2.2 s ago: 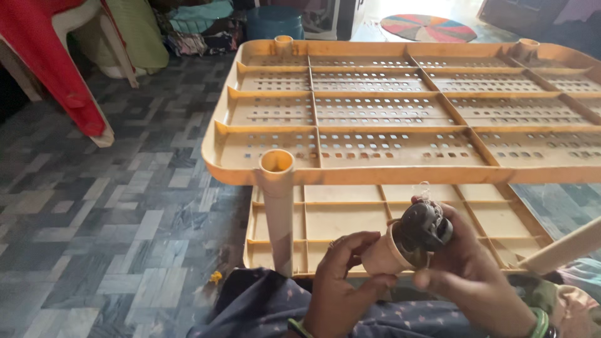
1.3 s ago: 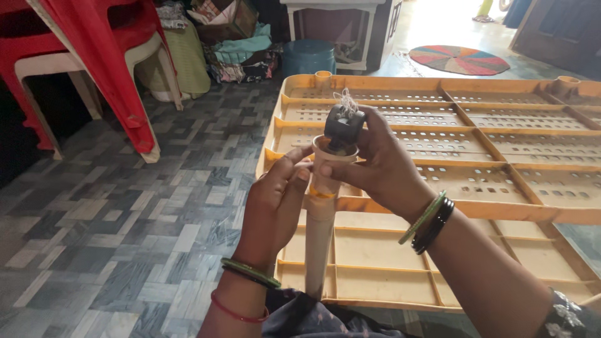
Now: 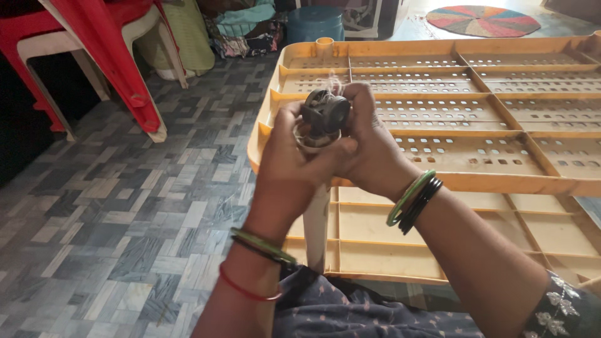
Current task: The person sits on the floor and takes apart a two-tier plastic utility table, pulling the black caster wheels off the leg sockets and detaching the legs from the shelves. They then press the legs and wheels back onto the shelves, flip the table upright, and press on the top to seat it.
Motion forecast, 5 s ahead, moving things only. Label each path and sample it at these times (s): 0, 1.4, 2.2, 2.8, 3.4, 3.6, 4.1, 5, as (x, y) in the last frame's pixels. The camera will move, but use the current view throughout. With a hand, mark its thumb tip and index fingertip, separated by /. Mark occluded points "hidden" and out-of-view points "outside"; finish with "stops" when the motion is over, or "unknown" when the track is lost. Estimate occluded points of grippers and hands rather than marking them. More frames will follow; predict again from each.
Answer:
black caster wheel with tangled thread: (323, 122) (325, 129) (321, 127) (314, 129) (317, 125) (315, 125) (316, 127) (314, 130)
left hand: (351, 141)/(322, 108) (341, 143)/(322, 121) (357, 131)/(322, 123) (344, 152)/(337, 106) (347, 129)/(321, 109) (347, 131)/(321, 111) (353, 133)/(325, 112) (352, 135)/(325, 118)
right hand: (312, 156)/(336, 98) (360, 95)/(356, 98) (352, 99)/(347, 101) (350, 99)/(346, 105) (353, 98)/(342, 91) (340, 130)/(326, 93) (325, 99)/(327, 101) (339, 67)/(342, 76)

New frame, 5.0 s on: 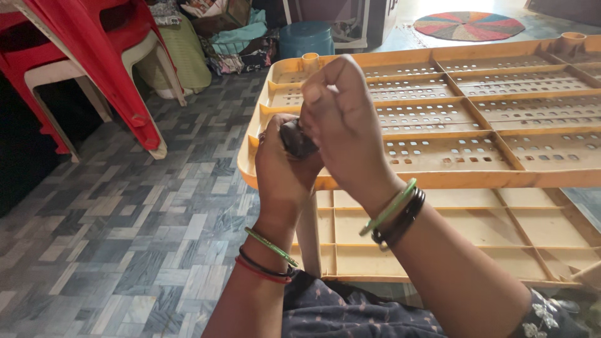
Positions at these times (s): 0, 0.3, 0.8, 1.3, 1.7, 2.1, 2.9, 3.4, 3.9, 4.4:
black caster wheel with tangled thread: (297, 142) (289, 139) (297, 136) (296, 137) (293, 139) (291, 142) (302, 132) (310, 125) (298, 140) (291, 142)
left hand: (333, 144)/(306, 130) (333, 147)/(293, 117) (324, 147)/(293, 119) (327, 149)/(292, 119) (323, 151)/(295, 119) (321, 156)/(298, 118) (320, 155)/(303, 137) (301, 137)/(306, 127) (320, 155)/(307, 130) (317, 158)/(300, 114)
right hand: (310, 84)/(314, 91) (319, 94)/(324, 101) (336, 96)/(336, 105) (309, 143)/(315, 155) (317, 108)/(305, 135) (314, 125)/(300, 148) (284, 120)/(283, 141) (277, 148)/(286, 151) (341, 101)/(321, 106) (327, 123)/(314, 122)

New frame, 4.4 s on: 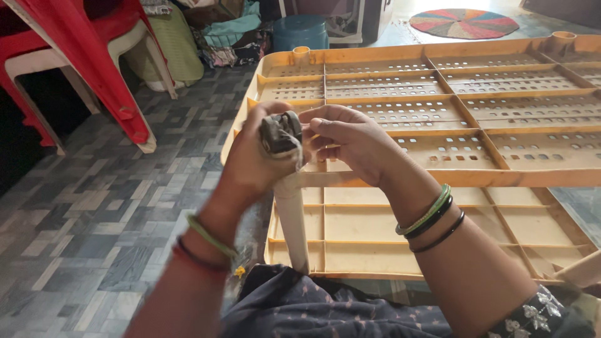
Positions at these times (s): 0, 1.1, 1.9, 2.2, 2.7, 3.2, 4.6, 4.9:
orange two-tier plastic table: (443, 143) (443, 143) (443, 143) (443, 143) (443, 143) (443, 143) (456, 139) (445, 137)
black caster wheel with tangled thread: (282, 139) (273, 134) (272, 142) (269, 138) (268, 131) (285, 137) (295, 134) (295, 134)
left hand: (307, 156)/(290, 111) (302, 135)/(290, 113) (237, 82)/(223, 69) (308, 140)/(256, 108) (304, 143)/(262, 107) (271, 139)/(272, 118) (329, 183)/(332, 153) (403, 192)/(400, 156)
right hand: (318, 120)/(305, 119) (324, 111)/(308, 115) (322, 111)/(314, 117) (323, 110)/(314, 114) (318, 113)/(311, 120) (304, 133)/(294, 130) (334, 162)/(337, 143) (403, 171)/(414, 155)

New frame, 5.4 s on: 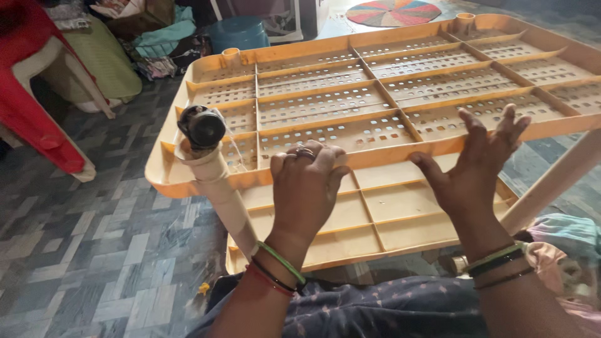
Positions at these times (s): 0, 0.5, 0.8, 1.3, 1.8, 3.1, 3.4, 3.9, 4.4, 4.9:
orange two-tier plastic table: (380, 124) (356, 124) (311, 130) (287, 136) (282, 133) (271, 137) (280, 146) (269, 147) stops
black caster wheel with beige socket: (458, 266) (458, 266) (458, 266) (458, 266) (458, 266) (458, 266) (458, 266) (458, 266) (545, 242) (575, 218)
left hand: (347, 169)/(340, 155) (303, 170)/(295, 156) (244, 185)/(238, 174) (230, 194)/(219, 180) (398, 152)/(392, 139) (436, 198)/(448, 176) (492, 236)/(517, 214) (445, 250)/(452, 235) (449, 252)/(453, 238) (453, 253)/(458, 242)
right hand: (411, 160)/(463, 115) (367, 161)/(415, 131) (325, 175)/(359, 135) (360, 175)/(355, 151) (440, 149)/(445, 136) (453, 206)/(444, 195) (495, 204)/(493, 189) (483, 237)/(482, 229) (494, 262)/(497, 250) (484, 238)/(481, 231)

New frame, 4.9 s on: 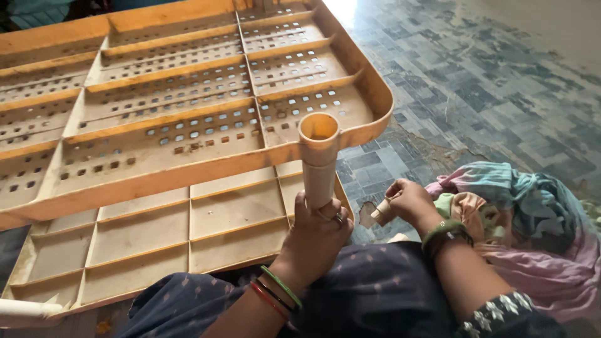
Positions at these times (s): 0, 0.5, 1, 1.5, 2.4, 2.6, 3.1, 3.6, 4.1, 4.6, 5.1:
black caster wheel with beige socket: (385, 211) (381, 195) hidden (292, 27) (295, 44) (291, 44) (299, 55) (317, 61) (319, 67) (301, 63) (331, 69)
left hand: (340, 232)/(346, 220) (370, 232)/(353, 200) (375, 187)/(349, 147) (353, 111)/(327, 73) (344, 126)/(308, 73) (331, 106)/(316, 62) (334, 94)/(317, 82) (313, 78)/(294, 67) (314, 81)/(300, 71) (296, 67)/(286, 59) (301, 71)/(293, 64)
right hand: (389, 202)/(388, 195) (398, 200)/(398, 187) (391, 166)/(395, 127) (361, 86)/(359, 49) (340, 114)/(364, 76) (337, 119)/(365, 82) (348, 116)/(337, 84) (339, 113)/(333, 85) (334, 114)/(335, 86) (352, 105)/(315, 75) (326, 99)/(359, 60)

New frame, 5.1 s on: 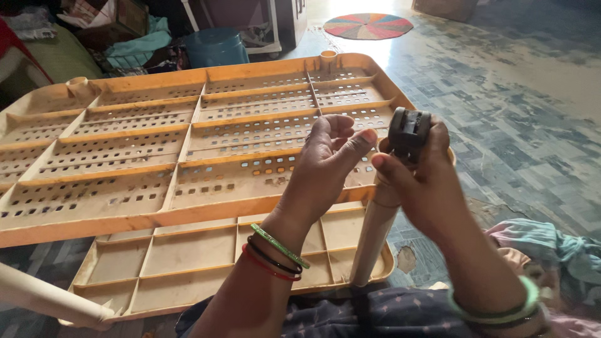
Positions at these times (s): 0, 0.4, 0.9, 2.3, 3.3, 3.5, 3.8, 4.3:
orange two-tier plastic table: (195, 169) (195, 169) (195, 169) (201, 166) (178, 146) (185, 143) (182, 141) (175, 143)
black caster wheel with beige socket: (407, 143) (399, 143) (396, 141) (213, 188) stops
left hand: (367, 133)/(355, 122) (371, 140)/(355, 129) (372, 143)/(355, 126) (397, 200)/(374, 181) (251, 206)/(243, 192) (221, 205)/(211, 170) (196, 211)/(188, 172) (309, 255)/(307, 236)
right hand: (381, 154)/(413, 124) (385, 166)/(401, 124) (388, 168)/(379, 118) (382, 199)/(413, 167) (294, 224)/(293, 215) (252, 252)/(250, 220) (240, 253)/(234, 223) (288, 216)/(292, 189)

